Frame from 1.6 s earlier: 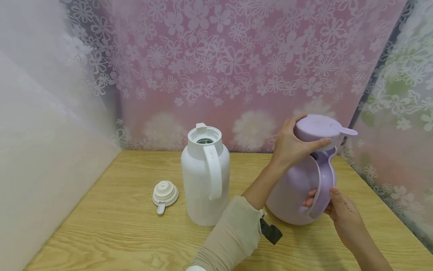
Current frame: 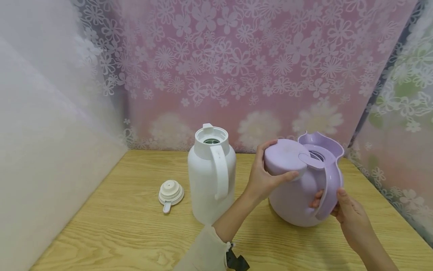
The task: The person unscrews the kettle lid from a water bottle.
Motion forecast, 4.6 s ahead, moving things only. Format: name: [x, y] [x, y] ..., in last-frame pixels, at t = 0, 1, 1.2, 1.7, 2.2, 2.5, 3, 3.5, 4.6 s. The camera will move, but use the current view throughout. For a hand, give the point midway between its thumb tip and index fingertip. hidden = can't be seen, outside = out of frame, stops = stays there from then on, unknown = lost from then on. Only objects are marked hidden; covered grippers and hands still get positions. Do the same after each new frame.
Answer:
purple kettle lid with thumb lever: [286, 158] [269, 185] [267, 189] [265, 193] [263, 195] [264, 197] [266, 206] [263, 213] [260, 216]
left hand: [290, 156] [271, 180] [270, 182] [270, 183] [271, 188] [275, 191] [278, 204] [276, 215] [274, 219]

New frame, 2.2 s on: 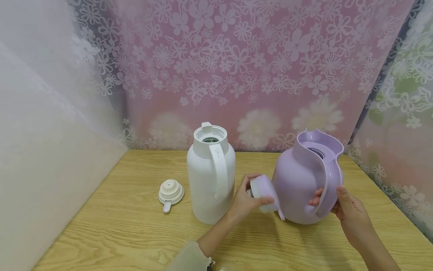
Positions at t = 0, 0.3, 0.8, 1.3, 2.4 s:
purple kettle lid with thumb lever: [263, 193] [264, 196] [266, 204] [263, 212] [260, 214]
left hand: [271, 186] [275, 190] [278, 202] [276, 213] [274, 218]

